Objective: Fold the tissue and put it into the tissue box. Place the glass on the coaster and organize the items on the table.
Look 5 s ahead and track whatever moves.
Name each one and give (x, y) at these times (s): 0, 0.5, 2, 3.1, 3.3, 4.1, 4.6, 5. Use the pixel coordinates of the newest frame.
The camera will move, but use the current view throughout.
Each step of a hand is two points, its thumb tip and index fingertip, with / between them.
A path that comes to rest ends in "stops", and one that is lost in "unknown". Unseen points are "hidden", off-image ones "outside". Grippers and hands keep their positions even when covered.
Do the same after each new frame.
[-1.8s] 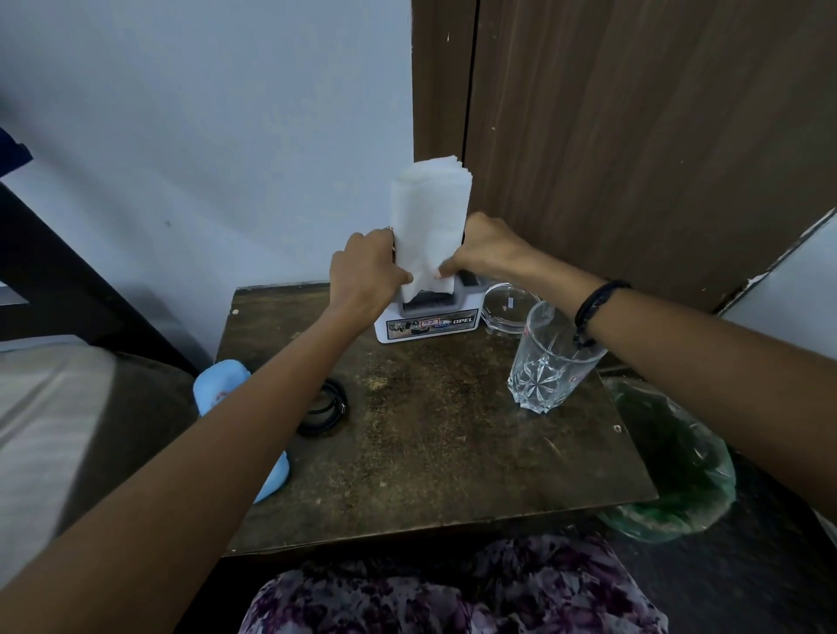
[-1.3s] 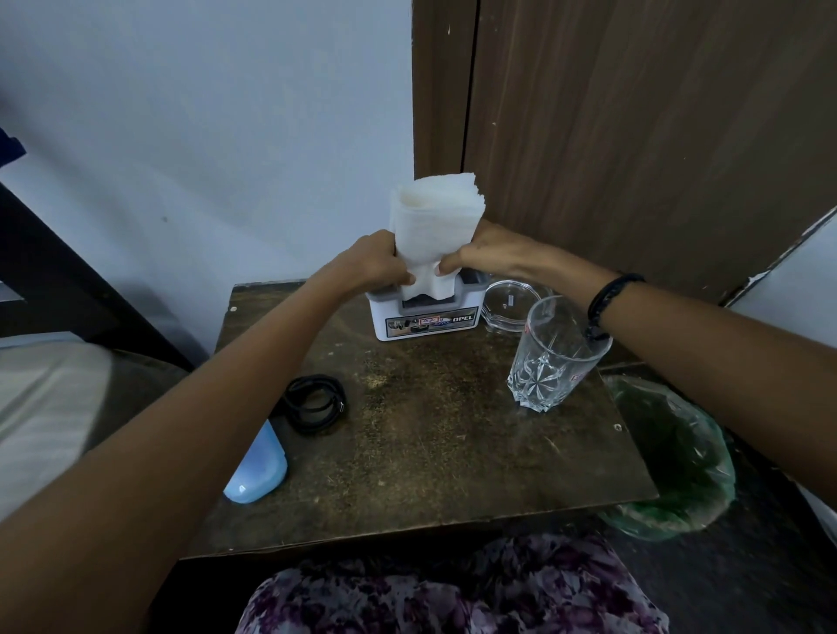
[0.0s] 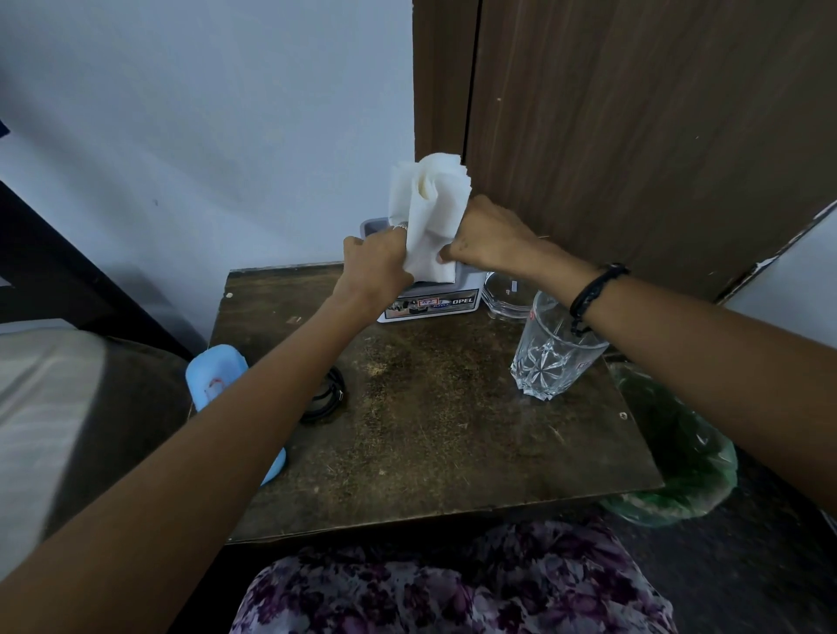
folded white tissue: (435, 220) (430, 231) (434, 240) stops
left hand: (405, 269)/(404, 249) (436, 273)/(415, 240) (415, 259)/(394, 252) (386, 218)/(396, 223) (378, 227)/(386, 220) (416, 267)/(402, 243) (482, 328)/(471, 293) (527, 399)/(504, 355)
right hand: (437, 255)/(443, 229) (433, 276)/(432, 244) (440, 244)/(464, 245) (461, 211)/(448, 219) (482, 216)/(469, 195) (436, 259)/(449, 234) (510, 242)/(495, 225) (626, 355)/(628, 344)

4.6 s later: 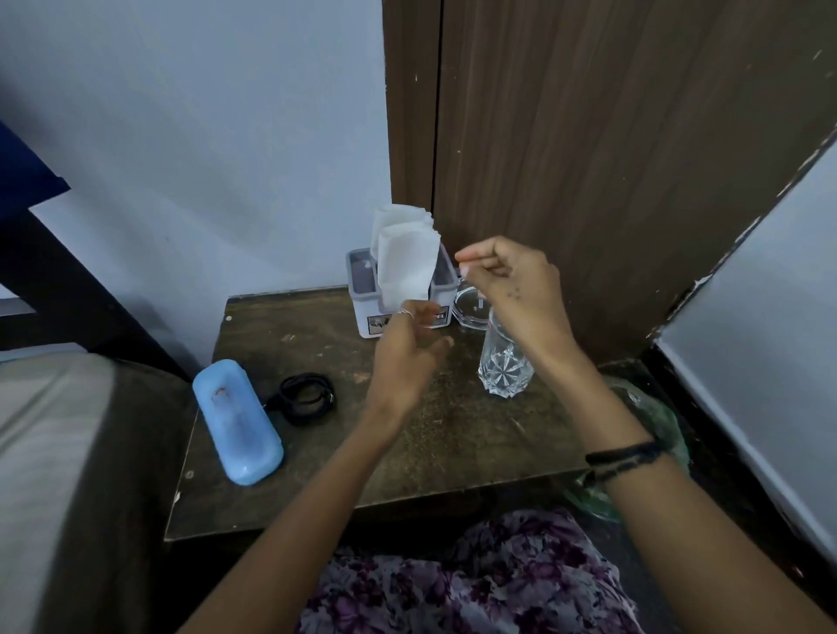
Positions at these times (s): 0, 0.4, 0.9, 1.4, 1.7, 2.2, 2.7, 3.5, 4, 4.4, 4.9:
clear drinking glass: (506, 356) (506, 356) (515, 345) (525, 322) (520, 258) (501, 255) (492, 260) (489, 269) stops
left hand: (450, 335)/(440, 307) (491, 395)/(472, 360) (524, 382)/(491, 338) (540, 359)/(501, 312) (546, 290)/(497, 252) (516, 280)/(482, 249) (505, 287)/(474, 257) (505, 293)/(466, 260) (487, 324)/(453, 304) (489, 322)/(466, 300) (490, 325)/(468, 305)
right hand: (467, 265)/(455, 252) (563, 351)/(561, 341) (504, 384)/(523, 340) (508, 370)/(528, 324) (507, 311)/(521, 265) (497, 297)/(506, 254) (493, 303)/(500, 261) (487, 306)/(500, 267) (468, 324)/(515, 278) (478, 319)/(523, 278) (477, 319)/(508, 281)

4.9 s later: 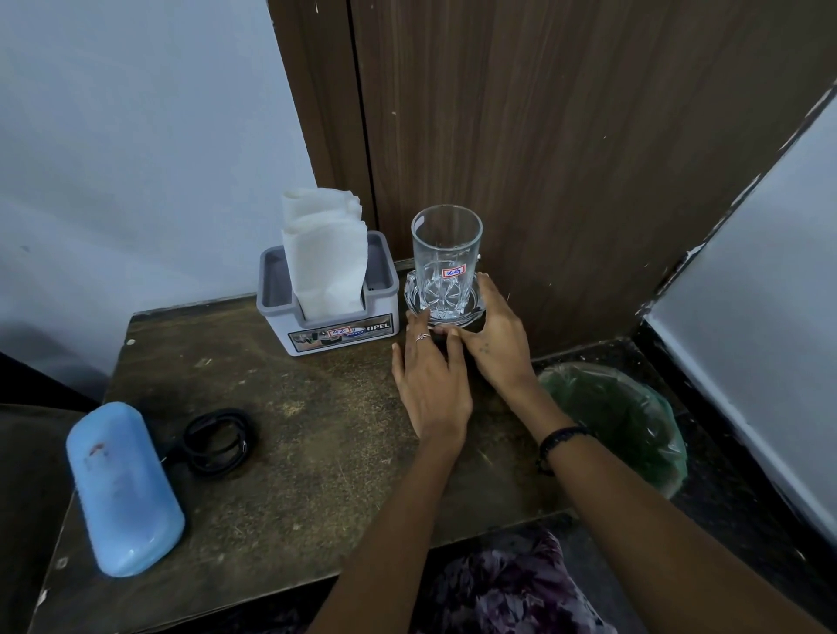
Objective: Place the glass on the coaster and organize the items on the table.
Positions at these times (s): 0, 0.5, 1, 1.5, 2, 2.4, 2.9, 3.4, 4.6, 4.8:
left hand: (446, 329)/(421, 305) (444, 340)/(421, 308) (370, 395)/(318, 367) (336, 354)/(282, 313) (340, 363)/(289, 315) (333, 367)/(281, 320) (330, 364)/(257, 319) (333, 335)/(271, 313) (293, 338)/(278, 321) (290, 340)/(275, 326)
right hand: (432, 321)/(469, 271) (433, 340)/(490, 277) (373, 397)/(407, 341) (343, 367)/(386, 298) (343, 370)/(370, 320) (345, 372)/(369, 333) (405, 345)/(419, 330) (399, 313)/(490, 282) (334, 356)/(372, 315) (344, 357)/(374, 319)

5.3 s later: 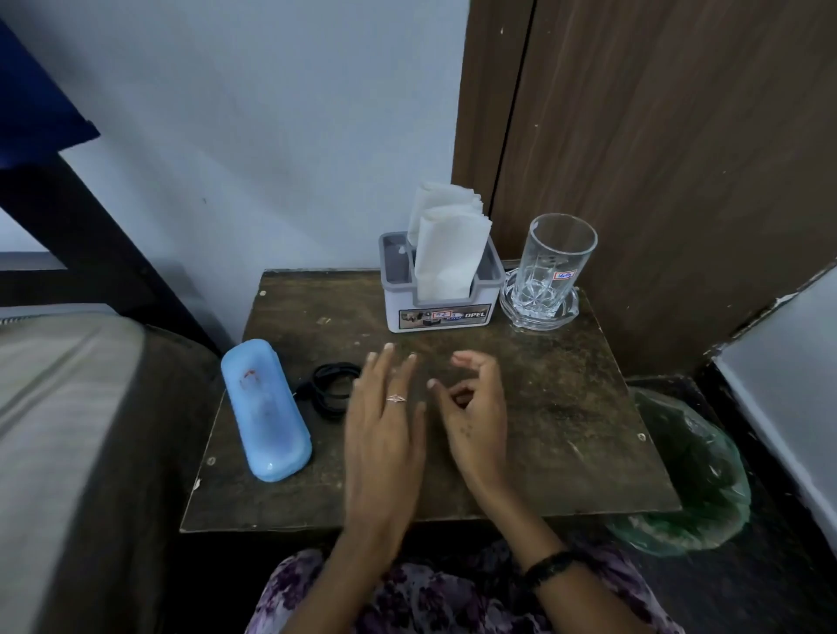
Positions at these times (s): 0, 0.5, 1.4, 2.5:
coiled black cable: (333, 391) (342, 372) (339, 314) (339, 314)
light blue glasses case: (265, 409) (265, 409) (267, 408) (285, 315)
left hand: (414, 397)/(407, 350) (313, 384)/(325, 384) (269, 455)/(232, 387) (275, 366)/(254, 307)
right hand: (431, 380)/(453, 354) (340, 393)/(344, 371) (283, 462)/(277, 370) (282, 362)/(285, 304)

